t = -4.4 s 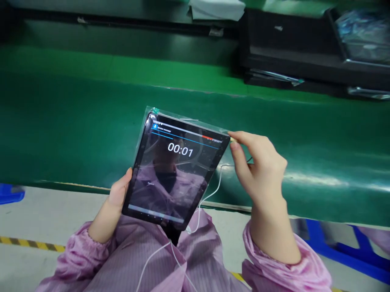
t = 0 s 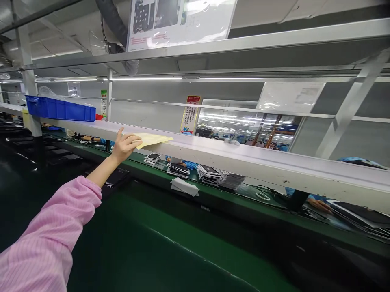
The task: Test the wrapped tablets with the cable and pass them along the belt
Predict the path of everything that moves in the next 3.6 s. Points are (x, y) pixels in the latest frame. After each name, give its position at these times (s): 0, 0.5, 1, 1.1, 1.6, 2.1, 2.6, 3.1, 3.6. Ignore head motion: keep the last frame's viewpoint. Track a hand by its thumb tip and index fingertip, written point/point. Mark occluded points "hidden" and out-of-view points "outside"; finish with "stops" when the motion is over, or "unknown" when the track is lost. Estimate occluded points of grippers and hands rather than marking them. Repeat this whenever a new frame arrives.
yellow sticker sheet: (150, 140) (164, 157) (185, 205) (188, 211) (189, 227) (187, 233) (191, 232) (193, 234) (191, 241)
left hand: (137, 142)/(141, 146) (145, 170)/(146, 171) (165, 226)/(169, 226) (160, 227)/(156, 212) (175, 238)/(176, 229) (182, 246)/(183, 245) (183, 247)/(179, 230) (187, 252)/(184, 239) (190, 253)/(179, 232)

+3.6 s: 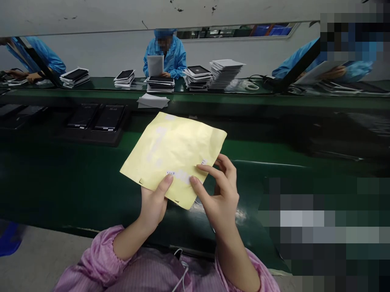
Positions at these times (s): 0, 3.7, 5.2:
film-wrapped black tablet: (317, 227) (307, 210) (314, 233)
white earphone cable: (213, 222) (213, 222) (227, 243)
black foam tray: (93, 130) (93, 130) (138, 172)
film-wrapped black tablet: (83, 116) (83, 116) (123, 148)
film-wrapped black tablet: (109, 118) (109, 118) (164, 151)
left hand: (173, 171)/(160, 153) (87, 65)/(82, 45) (138, 194)/(140, 190)
right hand: (194, 176)/(196, 169) (264, 198)/(263, 194) (255, 202)/(254, 202)

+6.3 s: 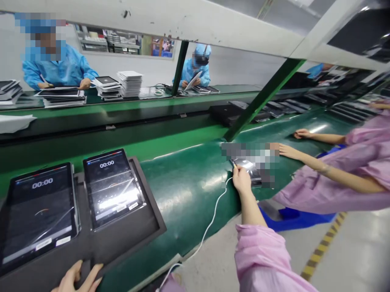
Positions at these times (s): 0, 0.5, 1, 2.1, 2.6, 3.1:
film-wrapped black tablet: (251, 169) (255, 161) (230, 172) (203, 173) stops
white earphone cable: (210, 223) (222, 211) (204, 225) (143, 273) (158, 256) (152, 250)
right hand: (230, 169)/(234, 167) (233, 152)/(236, 151) (218, 145)/(222, 149) (92, 164)/(91, 166) (87, 164)/(86, 166) (86, 168)/(87, 171)

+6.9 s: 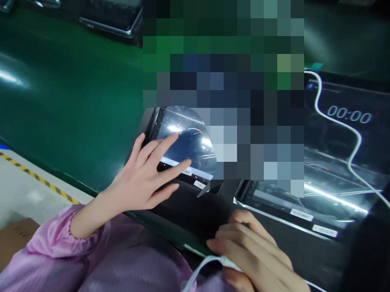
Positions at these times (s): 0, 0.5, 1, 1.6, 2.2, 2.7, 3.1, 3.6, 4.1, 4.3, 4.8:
white earphone cable: (356, 150) (356, 147) (354, 153) outside outside outside (275, 256) outside outside outside outside
left hand: (172, 180)/(189, 162) (169, 184)/(187, 167) (170, 186)/(184, 168) (151, 167)/(160, 140) (150, 164)/(157, 136) (149, 161)/(157, 136) (141, 147)/(140, 122) (145, 150)/(138, 120) (214, 136)/(231, 96) (375, 97)/(357, 53) (354, 74)/(335, 43)
right hand: (227, 267)/(208, 246) (235, 265)/(213, 244) (238, 263)/(216, 244) (227, 253)/(209, 240) (217, 249)/(202, 250) (209, 258)/(198, 247) (287, 70)/(267, 77) (265, 63)/(263, 83) outside outside outside

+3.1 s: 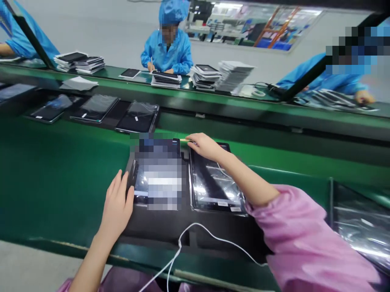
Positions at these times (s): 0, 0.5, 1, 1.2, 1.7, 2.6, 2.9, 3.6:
white earphone cable: (225, 241) (247, 187) (271, 201) (281, 208) (283, 210) (281, 210) (283, 204) (300, 226)
left hand: (131, 187)/(128, 173) (133, 191)/(127, 171) (166, 170)/(168, 155) (203, 152)/(198, 140) (203, 144)/(197, 135) (199, 143)/(194, 136) (205, 144)/(195, 137) (207, 160)/(206, 145)
right hand: (187, 143)/(184, 145) (180, 141)/(184, 147) (236, 137)/(234, 137) (238, 141)/(240, 143) (237, 142)/(240, 142) (236, 142)/(240, 142) (236, 142)/(238, 143) (260, 172)/(249, 164)

